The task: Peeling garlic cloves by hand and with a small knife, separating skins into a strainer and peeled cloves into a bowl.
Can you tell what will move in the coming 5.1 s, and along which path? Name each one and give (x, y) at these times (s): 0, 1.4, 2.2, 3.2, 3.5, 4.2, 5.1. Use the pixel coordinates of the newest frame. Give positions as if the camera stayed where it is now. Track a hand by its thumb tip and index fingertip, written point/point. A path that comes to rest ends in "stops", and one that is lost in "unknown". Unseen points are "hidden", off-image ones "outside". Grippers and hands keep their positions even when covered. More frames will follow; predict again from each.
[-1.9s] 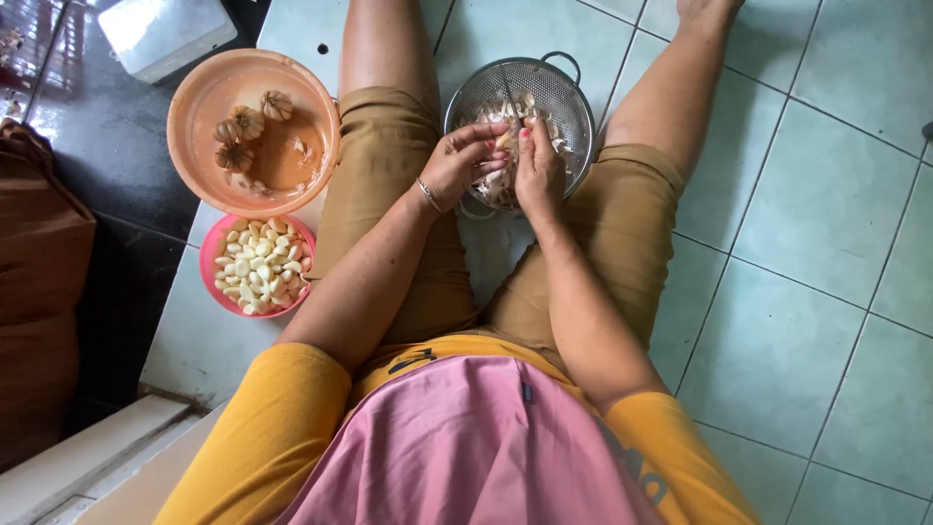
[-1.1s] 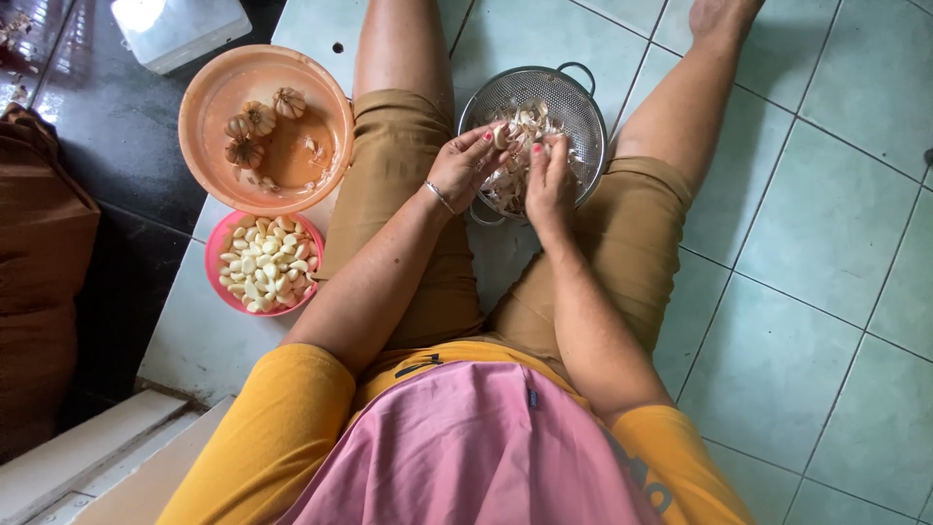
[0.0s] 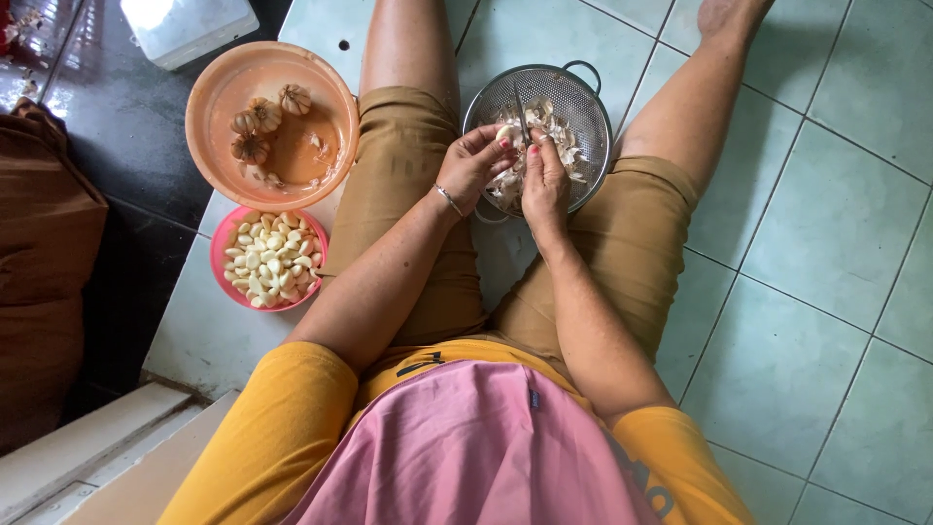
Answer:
small knife: (522, 120) (550, 126) (542, 119) (533, 101) (287, 83) (296, 83) (307, 85)
garlic bulb: (294, 99) (294, 99) (294, 99) (286, 109) (279, 122) (294, 130) (290, 141)
left hand: (510, 137)/(508, 129) (487, 129)/(491, 116) (271, 248)/(256, 231) (310, 133)/(274, 93) (310, 138)/(264, 97) (246, 132)/(262, 122) (293, 138)/(282, 119)
right hand: (534, 148)/(528, 128) (558, 144)/(547, 124) (541, 149)/(543, 146) (512, 135)/(522, 125) (293, 136)/(290, 105) (303, 126)/(297, 140) (311, 135)/(294, 127)

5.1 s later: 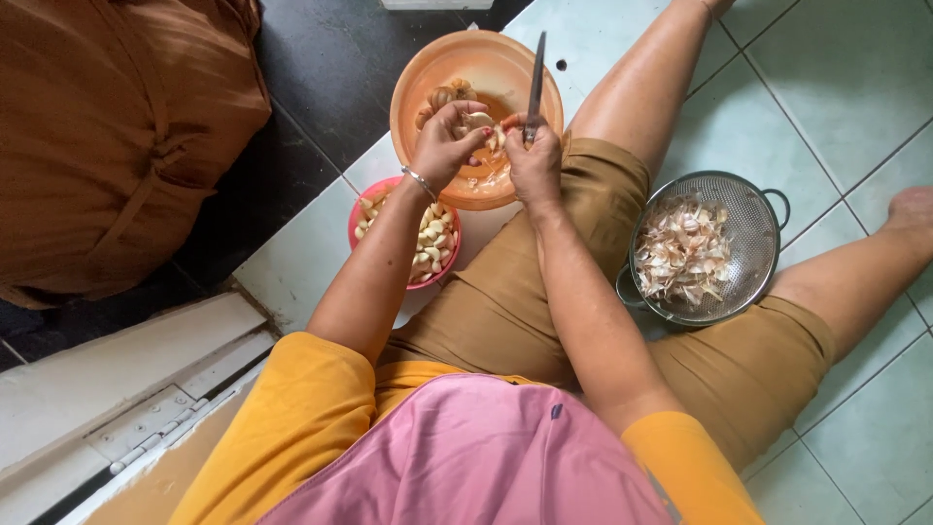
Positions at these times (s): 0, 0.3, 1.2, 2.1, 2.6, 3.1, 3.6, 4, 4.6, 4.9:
garlic bulb: (485, 130) (499, 127) (515, 119) (505, 130) (515, 128) (504, 131) (500, 133) hidden hidden hidden
garlic bulb: (442, 98) (442, 98) (442, 98) (442, 98) (442, 98) (442, 98) (442, 98) (462, 104) (496, 115) (503, 123)
left hand: (489, 128)/(485, 105) (499, 131)/(496, 125) (488, 144)/(472, 108) (509, 139)/(503, 117) (484, 137)/(491, 112) (499, 139)/(498, 120) (500, 130)/(501, 125) (461, 120)/(473, 95) (494, 120)/(500, 103) (499, 124)/(502, 118)
right hand: (510, 135)/(501, 122) (506, 130)/(517, 107) (511, 120)/(516, 110) (510, 134)/(510, 120) (515, 141)/(508, 125) (512, 132)/(515, 120) (500, 132)/(498, 130) (520, 128)/(517, 112) stops

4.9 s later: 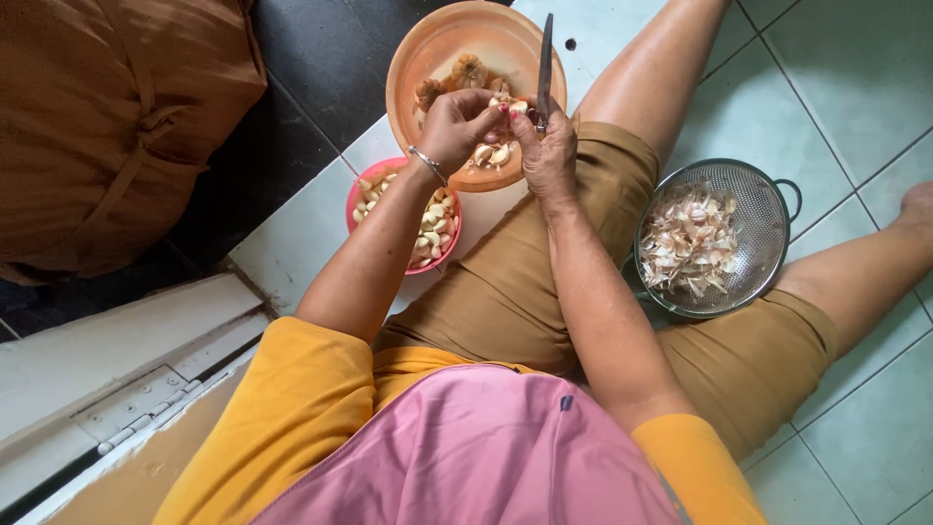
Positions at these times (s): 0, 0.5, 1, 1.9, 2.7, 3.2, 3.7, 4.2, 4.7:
small knife: (545, 74) (534, 79) (532, 80) (529, 82) (514, 83) (515, 83) (546, 64) (546, 73) (539, 83)
garlic bulb: (507, 108) (494, 112) (492, 118) (488, 114) (493, 120) (501, 122) (523, 110) (515, 118) hidden
garlic bulb: (430, 93) (430, 93) (430, 93) (430, 93) (430, 93) (430, 93) (430, 93) (459, 95) (488, 96)
left hand: (503, 109)/(507, 103) (473, 90)/(484, 104) (498, 127)/(496, 116) (480, 128)/(480, 96) (491, 119)/(495, 103) (486, 116)/(489, 109) (473, 144)/(479, 143) (427, 88)/(432, 69) (468, 91)/(482, 93)
right hand: (512, 117)/(518, 98) (504, 124)/(506, 100) (507, 124)/(504, 113) (504, 131)/(508, 113) (492, 136)/(494, 117) (490, 128)/(498, 110) (526, 109)/(520, 102) (525, 115)/(525, 103) (533, 134)/(528, 128)

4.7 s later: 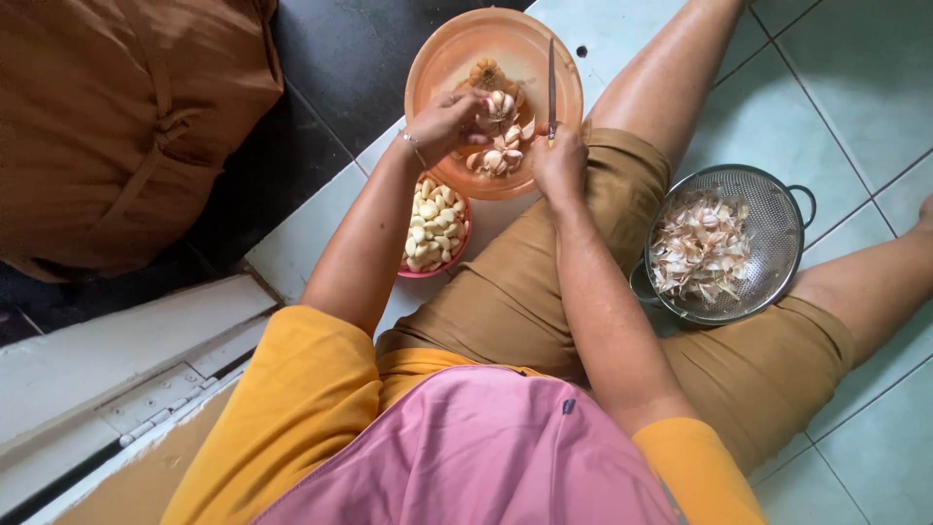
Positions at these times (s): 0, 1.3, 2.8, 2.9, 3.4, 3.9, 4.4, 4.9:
small knife: (551, 92) (556, 86) (544, 79) (544, 77) (555, 88) (539, 76) (546, 81) (549, 79)
garlic bulb: (499, 105) (494, 121) (505, 120) (498, 115) (500, 122) (473, 101) (513, 120) (525, 117)
left hand: (480, 100)/(494, 101) (508, 124)/(493, 101) (510, 133)/(507, 108) (506, 119)/(503, 95) (500, 122)/(497, 105) (480, 106)/(470, 76) (469, 167)/(473, 168) (481, 217)/(480, 216)
right hand: (544, 142)/(539, 136) (507, 125)/(518, 113) (515, 112)/(513, 111) (519, 111)/(513, 112) (519, 116)/(514, 123) (511, 123)/(513, 98) (518, 118)/(520, 98) (517, 124)/(522, 99)

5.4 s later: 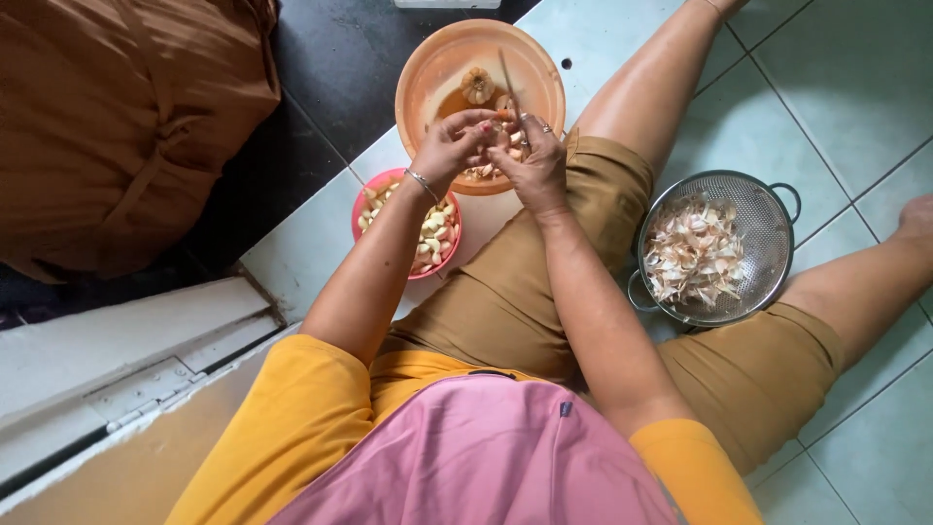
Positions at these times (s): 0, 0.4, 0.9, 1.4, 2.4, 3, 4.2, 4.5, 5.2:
small knife: (513, 99) (531, 89) (518, 95) (513, 96) (505, 99) (466, 117) (543, 90) (539, 88) (532, 94)
garlic bulb: (478, 86) (478, 86) (478, 86) (478, 86) (478, 86) (478, 86) (517, 119) (521, 128) (506, 124)
left hand: (490, 120)/(494, 110) (492, 125)/(495, 127) (492, 124)/(492, 137) (468, 118)/(481, 144) (483, 130)/(488, 141) (489, 139)/(497, 164) (506, 110)/(508, 121) (507, 120)/(507, 131) (499, 120)/(494, 124)
right hand: (484, 152)/(497, 117) (507, 123)/(496, 118) (488, 141)/(496, 128) (499, 138)/(490, 127) (484, 155)/(491, 137) (484, 157)/(493, 153) (506, 127)/(514, 113) (520, 127)/(512, 122) (495, 129)/(502, 107)

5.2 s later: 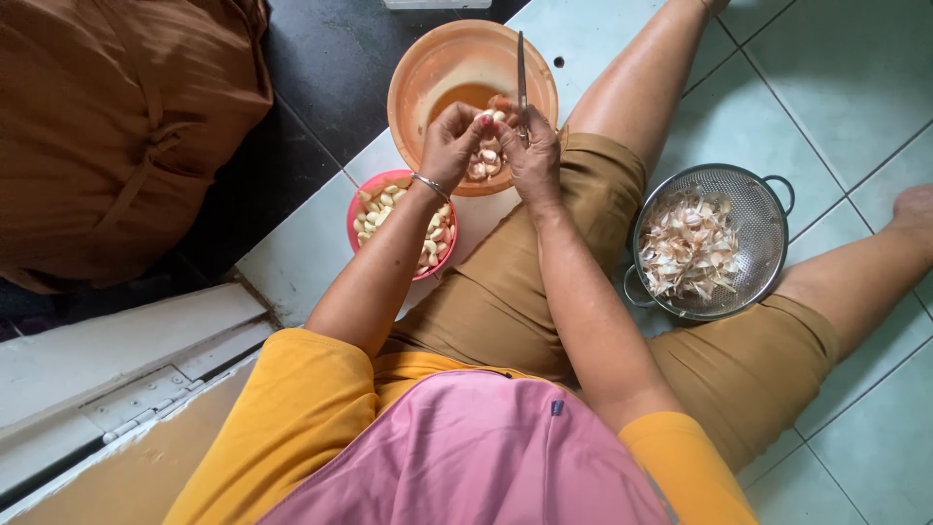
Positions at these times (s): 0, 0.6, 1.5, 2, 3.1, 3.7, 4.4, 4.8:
small knife: (522, 88) (537, 79) (540, 73) (533, 83) stops
left hand: (490, 115)/(486, 119) (501, 130)/(505, 110) (476, 115)/(482, 95) (493, 121)/(499, 118) (473, 138)/(468, 134) (488, 126)/(492, 108) (505, 142)/(503, 108) (492, 138)/(496, 103)
right hand: (485, 124)/(492, 101) (505, 112)/(502, 119) (516, 118)/(509, 113) (501, 122)/(510, 113) (518, 125)/(513, 111) (509, 131)/(507, 113) (499, 118)/(502, 115) (513, 116)/(508, 105)

